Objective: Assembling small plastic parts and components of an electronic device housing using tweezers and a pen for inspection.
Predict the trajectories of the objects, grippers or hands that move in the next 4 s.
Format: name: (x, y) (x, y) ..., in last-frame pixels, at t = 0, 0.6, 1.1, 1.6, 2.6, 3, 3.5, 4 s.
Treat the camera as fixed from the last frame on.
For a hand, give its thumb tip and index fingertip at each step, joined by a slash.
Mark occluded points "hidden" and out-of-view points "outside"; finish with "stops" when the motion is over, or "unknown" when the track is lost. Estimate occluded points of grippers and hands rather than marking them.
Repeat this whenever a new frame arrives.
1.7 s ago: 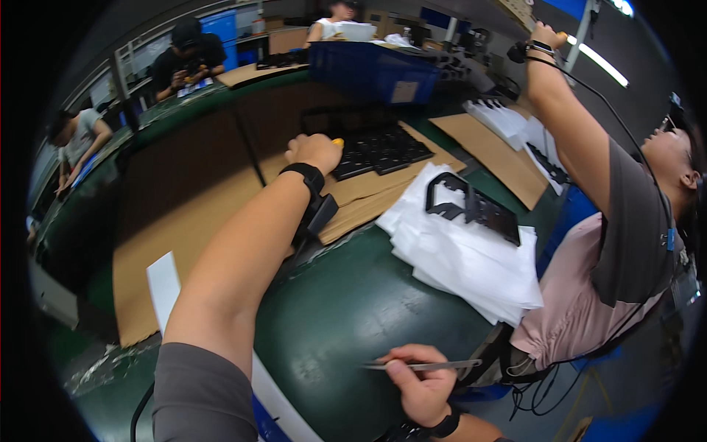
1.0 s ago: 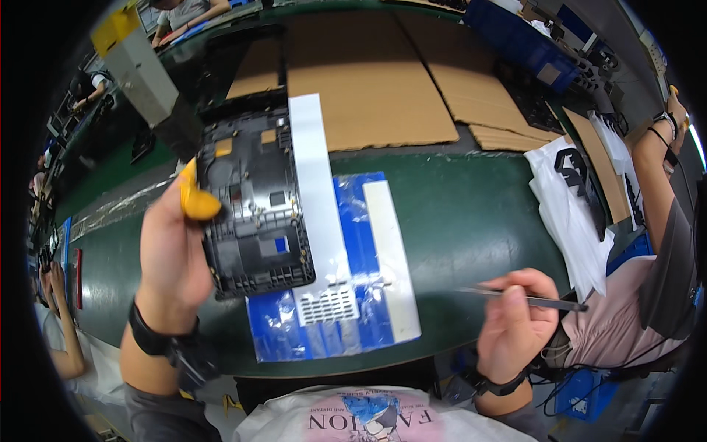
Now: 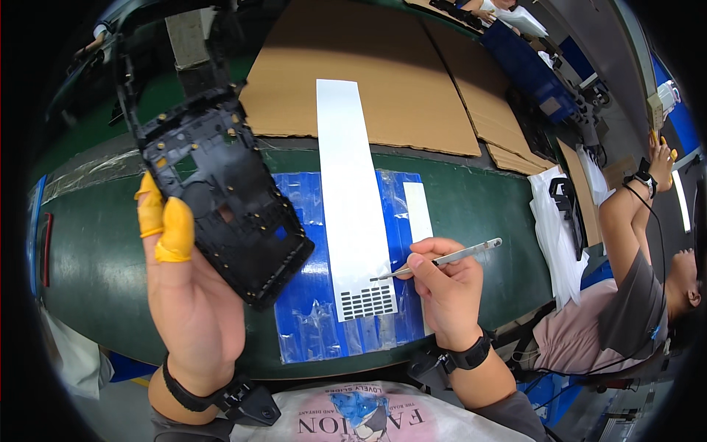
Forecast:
metal tweezers: (440, 260) (413, 288) (410, 295) (425, 296) (447, 264) (415, 278) (438, 269) (457, 261)
black plastic housing: (210, 171) (323, 235) (316, 232) (325, 227) (278, 210) (327, 239) (326, 237) (337, 247)
left hand: (162, 213)/(172, 160) (283, 248)/(295, 207) (279, 248)/(294, 206) (321, 313)/(294, 202) (251, 227)/(251, 179) (291, 251)/(303, 208) (299, 259)/(306, 209) (309, 305)/(289, 224)
right hand: (415, 258)/(415, 246) (387, 296)/(389, 268) (385, 296)/(386, 271) (412, 294)/(414, 267) (432, 264)/(430, 249) (397, 281)/(399, 249) unknown

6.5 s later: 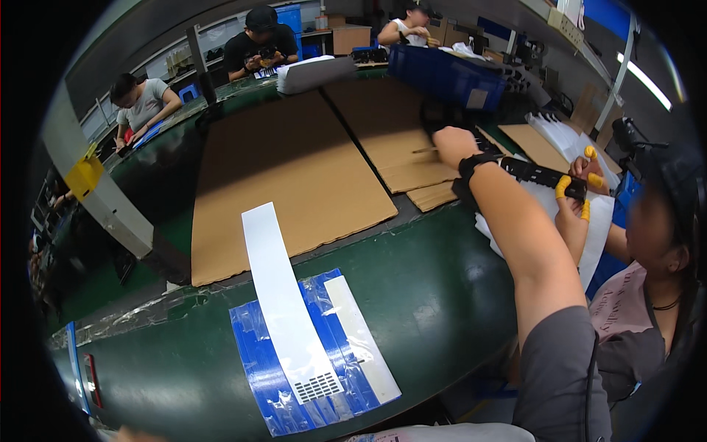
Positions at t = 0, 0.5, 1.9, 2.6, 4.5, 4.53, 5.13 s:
metal tweezers: (431, 150) (249, 406) (352, 358) hidden (289, 351) stops
black plastic housing: (444, 124) (264, 283) (209, 319) (242, 331) (242, 340) stops
left hand: outside (243, 299)/(251, 281) (197, 339)/(195, 307) (225, 345)/(229, 318) (219, 346)/(230, 322) stops
right hand: (442, 144)/(440, 144) (272, 391)/(278, 381) (334, 364)/(335, 348) unknown

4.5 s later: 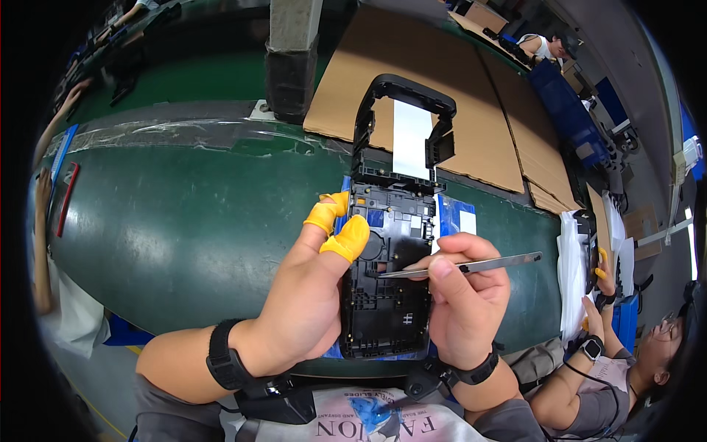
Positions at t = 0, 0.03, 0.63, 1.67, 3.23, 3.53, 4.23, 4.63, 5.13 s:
metal tweezers: (462, 267) (461, 267) (461, 268) (546, 300) (657, 277) (568, 98) (567, 170) (565, 203) (547, 296)
black plastic housing: (596, 184) (596, 184) (596, 184) (596, 184) (596, 184) (596, 184) (574, 162) (513, 148) (341, 242)
left hand: (357, 219)/(370, 193) (359, 220)/(370, 193) (364, 228)/(374, 197) (160, 73)/(162, 69) unknown
right hand: (441, 265)/(446, 235) (444, 263)/(447, 234) (438, 264)/(444, 236) (539, 290)/(542, 279) (655, 235)/(665, 230) (579, 113)/(578, 106) (577, 176)/(577, 172) (462, 267)/(468, 250) (538, 281)/(498, 295)

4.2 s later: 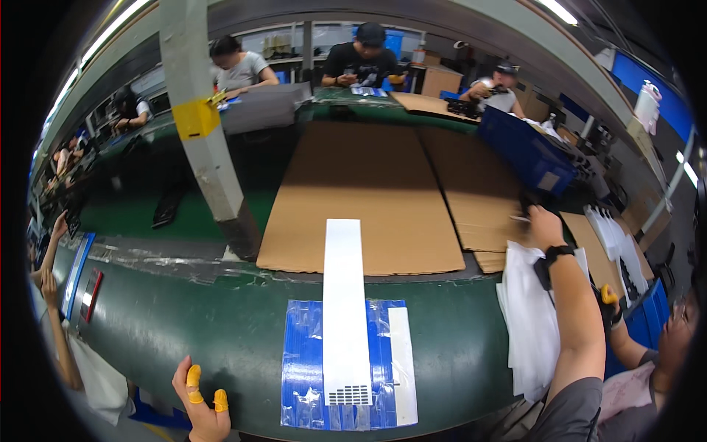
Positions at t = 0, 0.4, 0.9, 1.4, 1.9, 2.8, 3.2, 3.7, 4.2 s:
metal tweezers: (521, 218) (511, 260) (463, 372) (419, 373) (442, 363) (409, 376) (410, 377) (388, 386) (374, 382)
black plastic housing: (527, 206) (367, 271) (277, 354) (273, 337) (285, 339) (251, 329) (242, 320) (307, 349) (310, 343)
left hand: (219, 395)/(196, 370) (253, 336)/(282, 315) (285, 382)/(271, 350) (251, 372)/(251, 330) (267, 361)/(273, 335) (233, 362)/(241, 332) (229, 362)/(233, 329) (283, 356)/(305, 341) (293, 359)/(307, 341)
right hand: (534, 218)/(532, 214) (349, 364)/(344, 353) (444, 362)/(414, 378) (409, 370)/(398, 360) (429, 366)/(428, 350) (389, 382)/(398, 373) (388, 384)/(396, 374) (380, 396)/(388, 377) (357, 388)/(359, 366)

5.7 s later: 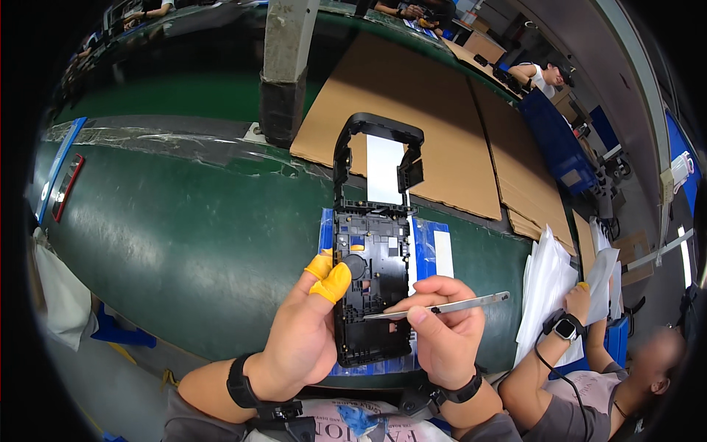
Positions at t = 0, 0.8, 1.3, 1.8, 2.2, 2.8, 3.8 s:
metal tweezers: (437, 308) (443, 322) (466, 323) (442, 305) (438, 306) (440, 305) (510, 278)
black plastic housing: (373, 249) (282, 209) (331, 228) (381, 268) (377, 267) (376, 265) (257, 310)
left hand: (346, 273)/(357, 245) (230, 249)/(257, 205) (305, 255)/(313, 221) (349, 277)/(365, 251) (344, 275)/(360, 252) (345, 276)/(361, 250) (232, 338)/(240, 297)
right hand: (411, 315)/(416, 286) (420, 324)/(423, 307) (454, 327)/(460, 302) (421, 311)/(432, 279) (421, 310)/(431, 281) (417, 310)/(428, 281) (506, 275)/(509, 254)

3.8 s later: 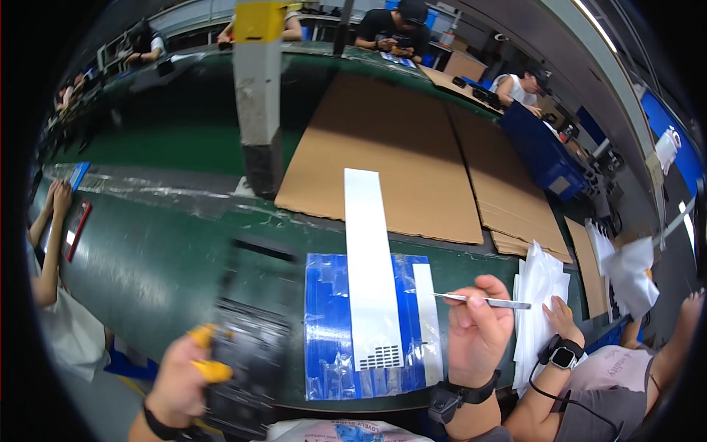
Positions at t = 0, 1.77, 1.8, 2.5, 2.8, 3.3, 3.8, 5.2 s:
metal tweezers: (483, 301) (426, 227) (426, 227) (399, 240) (402, 238) (389, 239) (387, 236) (364, 277)
white sticker backing strip: (371, 269) (371, 269) (371, 269) (373, 282) (373, 282) (367, 281) (365, 271) (326, 186)
left hand: (229, 367)/(235, 332) (286, 211)/(296, 206) (286, 211)/(296, 206) (353, 233)/(342, 203) (356, 241)/(357, 223) (356, 240)/(356, 223) (353, 237)/(357, 220) (320, 205)/(320, 193)
right hand: (477, 299)/(480, 277) (410, 228)/(409, 226) (410, 228)/(409, 226) (379, 245)/(381, 241) (379, 246)/(379, 244) (369, 249)/(372, 246) (369, 243)/(372, 244) (375, 268)/(368, 264)

